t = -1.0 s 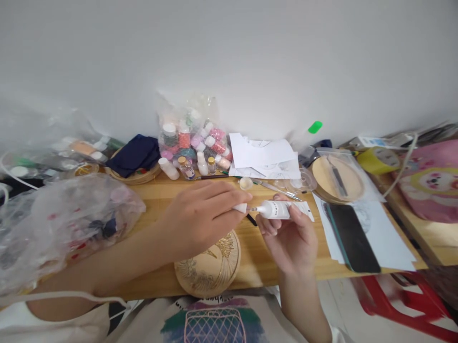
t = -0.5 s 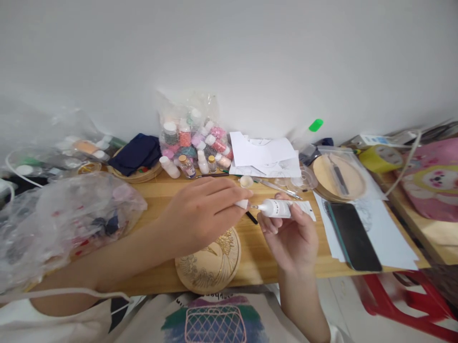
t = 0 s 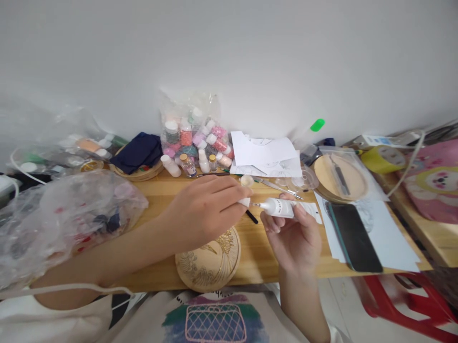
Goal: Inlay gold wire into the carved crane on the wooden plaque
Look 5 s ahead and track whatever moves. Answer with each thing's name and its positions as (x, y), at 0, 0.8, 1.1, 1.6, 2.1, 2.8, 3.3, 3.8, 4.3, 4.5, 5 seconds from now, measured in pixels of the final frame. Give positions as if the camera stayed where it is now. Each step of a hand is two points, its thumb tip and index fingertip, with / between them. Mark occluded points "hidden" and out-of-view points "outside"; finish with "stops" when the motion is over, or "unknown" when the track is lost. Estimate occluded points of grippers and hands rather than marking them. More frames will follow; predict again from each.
white glue tube: (287, 209) (289, 211) (293, 212) (291, 212) (283, 207) (213, 189) stops
small white glue cap: (245, 202) (242, 201) (238, 199) (233, 198) (228, 197) (197, 191) (181, 188) stops
black tweezers: (250, 215) (250, 215) (250, 215) (250, 215) (250, 215) (246, 205) (254, 213) (252, 201) (252, 200) (249, 202) (248, 202)
left hand: (246, 206)/(238, 211) (240, 201)/(231, 212) (235, 199)/(228, 211) unknown
right hand: (296, 204)/(285, 200) (293, 205)/(284, 203) (289, 207)/(283, 203) (277, 206)/(278, 202) (266, 202)/(267, 198) (246, 209)/(244, 208) (250, 207)/(255, 198) (242, 201)/(241, 193) (246, 191)/(243, 193) (241, 193)/(237, 193) (241, 195)/(237, 195)

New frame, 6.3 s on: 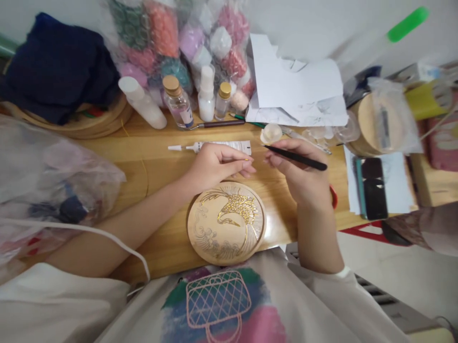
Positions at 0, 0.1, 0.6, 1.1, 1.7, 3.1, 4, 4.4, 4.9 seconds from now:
black tweezers: (296, 157) (295, 157) (304, 168) (313, 168) (306, 174) (303, 180) (302, 179) (303, 179) (307, 185)
short gold wire piece: (255, 168) (255, 168) (252, 177) (257, 197) (247, 200) stops
left hand: (257, 163)/(254, 163) (256, 165)/(254, 164) (254, 178)/(251, 173) (259, 201)/(255, 199) (246, 204)/(246, 206) stops
right hand: (268, 157)/(273, 147) (270, 157)/(274, 147) (274, 162)/(279, 154) (283, 161)/(287, 155) (274, 170)/(277, 165) (275, 180)/(277, 173) (276, 180)/(277, 173) (278, 178)/(278, 173) (275, 186)/(276, 182)

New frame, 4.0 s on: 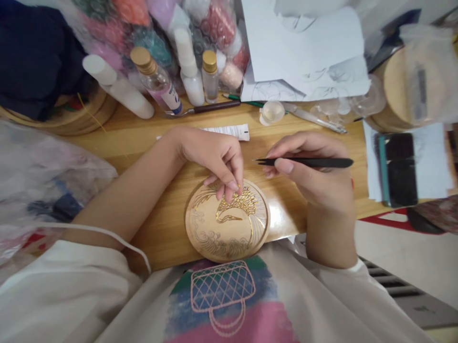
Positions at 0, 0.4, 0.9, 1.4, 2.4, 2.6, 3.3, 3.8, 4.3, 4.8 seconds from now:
black tweezers: (304, 162) (305, 162) (309, 169) (285, 183) (282, 178) (279, 180) stops
left hand: (238, 197)/(243, 199) (238, 199)/(241, 199) (239, 195)/(242, 200) (238, 194)/(242, 201) (236, 196)/(239, 200) (237, 198)/(237, 199) (234, 198)/(235, 201) (235, 202)/(235, 192) (233, 202)/(237, 200) (235, 201)/(237, 200)
right hand: (272, 165)/(273, 157) (274, 163)/(274, 157) (272, 172)/(272, 168) (256, 190)/(252, 184) (255, 191)/(254, 186) (255, 194)/(251, 189) (252, 194)/(249, 188) (253, 196)/(249, 191) stops

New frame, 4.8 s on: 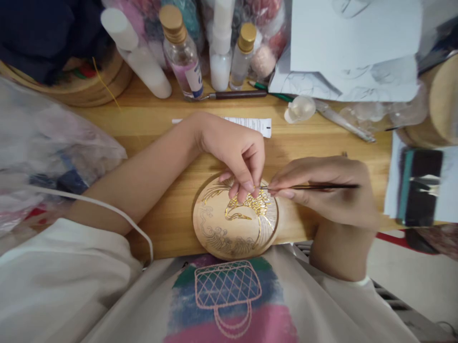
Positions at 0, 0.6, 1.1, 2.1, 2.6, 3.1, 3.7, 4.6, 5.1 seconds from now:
black tweezers: (310, 188) (312, 180) (308, 181) (310, 183) (322, 184) (338, 179) (332, 169) (320, 163) (324, 165)
short gold wire piece: (259, 189) (260, 181) (260, 181) (262, 183) (266, 183) (275, 172) (284, 158) (273, 165) (275, 166)
left hand: (257, 203)/(256, 200) (256, 204)/(256, 201) (256, 204)/(255, 201) (258, 199)/(253, 204) (268, 194)/(259, 202) (286, 178)/(268, 190) (298, 157)/(276, 180) (290, 169)/(274, 184) (293, 170)/(272, 184)
right hand: (278, 199)/(274, 195) (278, 189)/(275, 184) (276, 190)/(272, 182) (278, 193)/(276, 184) (286, 194)/(285, 186) (297, 185)/(297, 183) (293, 174)/(298, 161) (293, 166)/(291, 161) (295, 167)/(292, 163)

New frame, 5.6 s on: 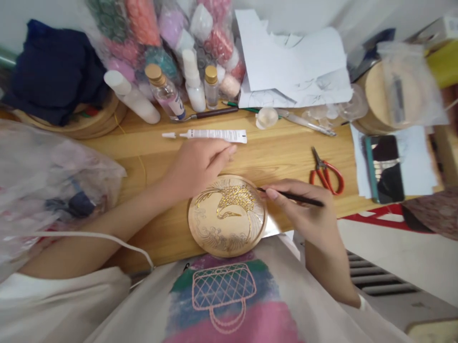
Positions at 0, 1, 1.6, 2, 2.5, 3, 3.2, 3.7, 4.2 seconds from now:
black tweezers: (291, 196) (267, 193) (266, 194) (266, 195) (271, 192) (268, 193) stops
short gold wire piece: (254, 188) (239, 184) (238, 185) (238, 184) (238, 181) (240, 184) stops
left hand: (236, 151)/(234, 164) (232, 193)/(236, 187) (232, 192)/(234, 188) (233, 192)/(235, 192) (232, 193)/(234, 187) (232, 195)/(235, 189) (232, 196)/(234, 189) (234, 196)/(238, 188) (236, 195)/(236, 188)
right hand: (265, 192)/(262, 192) (247, 188)/(245, 191) (246, 189)/(244, 191) (245, 190)/(243, 192) (250, 190)/(251, 185) (250, 193)/(250, 188) stops

